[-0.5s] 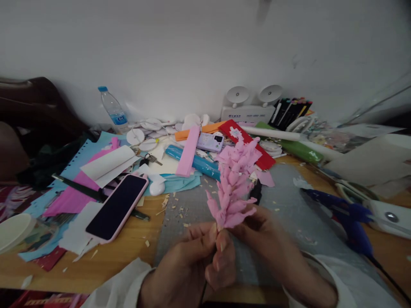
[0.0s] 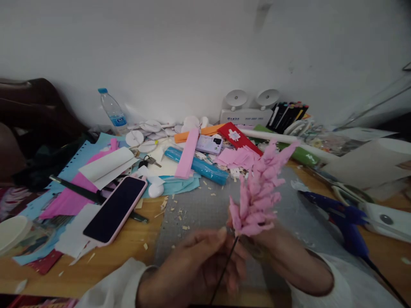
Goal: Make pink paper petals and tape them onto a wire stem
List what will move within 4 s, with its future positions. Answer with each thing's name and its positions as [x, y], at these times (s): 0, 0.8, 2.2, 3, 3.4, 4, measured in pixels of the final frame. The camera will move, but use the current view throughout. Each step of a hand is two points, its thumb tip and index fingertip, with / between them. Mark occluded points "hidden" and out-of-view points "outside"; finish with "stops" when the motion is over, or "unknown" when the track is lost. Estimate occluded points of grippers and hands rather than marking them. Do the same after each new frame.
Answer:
pink paper flower on wire stem: [258, 195] [238, 165] [219, 164] [221, 168] [223, 170] [209, 181]
left hand: [227, 229]/[243, 258] [225, 213]/[233, 226] [208, 219]/[208, 234] [207, 214]/[214, 240] [207, 220]/[218, 238] [205, 203]/[203, 222]

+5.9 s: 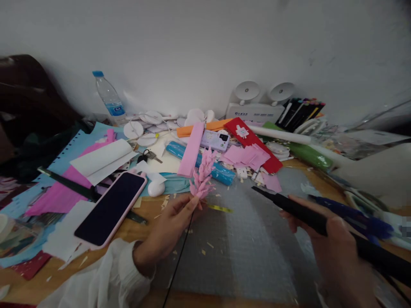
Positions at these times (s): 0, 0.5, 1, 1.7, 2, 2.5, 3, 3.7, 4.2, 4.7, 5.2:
pink paper flower on wire stem: [202, 177] [222, 189] [214, 191] [209, 189] [207, 190] [205, 191] [206, 192] [200, 182] [195, 184] [189, 190] [192, 192]
black utility knife: hidden [358, 272] [330, 281] [254, 286] [270, 283] [255, 282] [254, 280] [273, 292] [272, 252] [243, 253] [241, 243]
yellow tape roll: [220, 208] [226, 224] stops
left hand: [199, 200]/[202, 209] [217, 215]/[218, 226] [210, 214]/[210, 225] [201, 215]/[203, 223] [202, 214]/[204, 225] [199, 215]/[201, 225] [197, 216]/[201, 227] [192, 206]/[195, 219] [190, 212]/[192, 224] [184, 216]/[186, 226] [183, 218]/[186, 228]

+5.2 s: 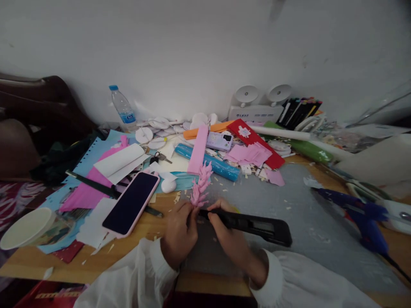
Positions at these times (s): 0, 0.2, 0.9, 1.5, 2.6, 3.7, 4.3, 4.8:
pink paper flower on wire stem: [202, 186] [203, 185] [201, 183] [179, 147] [250, 165] [239, 166] [237, 168] [247, 161]
black utility knife: [248, 225] [248, 225] [248, 227] [263, 231] [266, 195] stops
left hand: [196, 209]/[198, 217] [196, 208]/[199, 216] [193, 207]/[198, 212] [173, 183]/[177, 199] [230, 199]/[235, 218] [229, 203]/[233, 203] [229, 199]/[233, 213] [236, 200]/[242, 218]
right hand: [213, 212]/[211, 215] [213, 215]/[211, 218] [214, 216]/[214, 221] [218, 212]/[217, 215] [261, 203]/[253, 198] [232, 201]/[233, 203] [230, 199]/[233, 202] [239, 198]/[236, 201]

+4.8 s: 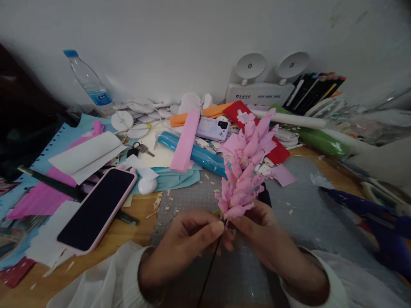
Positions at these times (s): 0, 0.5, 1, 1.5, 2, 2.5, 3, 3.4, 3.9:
pink paper flower on wire stem: [244, 171] [229, 177] [235, 179] [236, 171] [282, 176] [159, 109] [162, 143] stops
yellow tape roll: [224, 231] [224, 231] [224, 231] [224, 231] [224, 231] [224, 231] [250, 283] hidden hidden
left hand: [224, 222]/[232, 243] [212, 215]/[215, 229] [224, 229]/[223, 260] [234, 237]/[235, 269] [262, 280]/[263, 303] [145, 202]/[158, 204] [161, 199]/[164, 182] unknown
right hand: [230, 216]/[226, 220] [220, 212]/[223, 217] [224, 225]/[225, 229] [230, 208]/[234, 213] [245, 236]/[247, 245] [233, 226]/[226, 210] [262, 278]/[276, 291] unknown

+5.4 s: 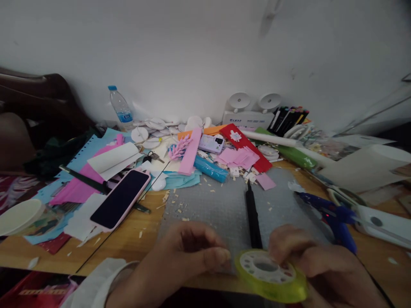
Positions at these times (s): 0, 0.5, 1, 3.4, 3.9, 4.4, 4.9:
pink paper flower on wire stem: [179, 148] [179, 148] [179, 148] [175, 148] [189, 134] [253, 165] [227, 174]
yellow tape roll: [270, 274] [267, 281] [278, 257] [296, 248] stops
left hand: [235, 251]/[230, 258] [231, 262]/[237, 258] [253, 229]/[248, 234] [150, 192]/[154, 197] [156, 220]/[157, 235] unknown

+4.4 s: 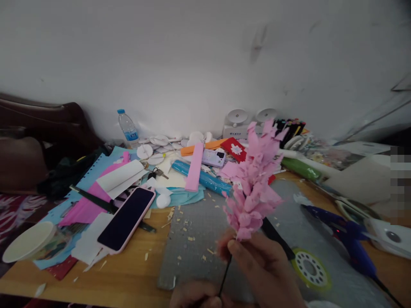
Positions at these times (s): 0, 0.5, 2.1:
pink paper flower on wire stem: [254, 184] [230, 193] [215, 194]
right hand: [228, 240]/[221, 250] [220, 248]/[213, 283] [222, 254]/[212, 261]

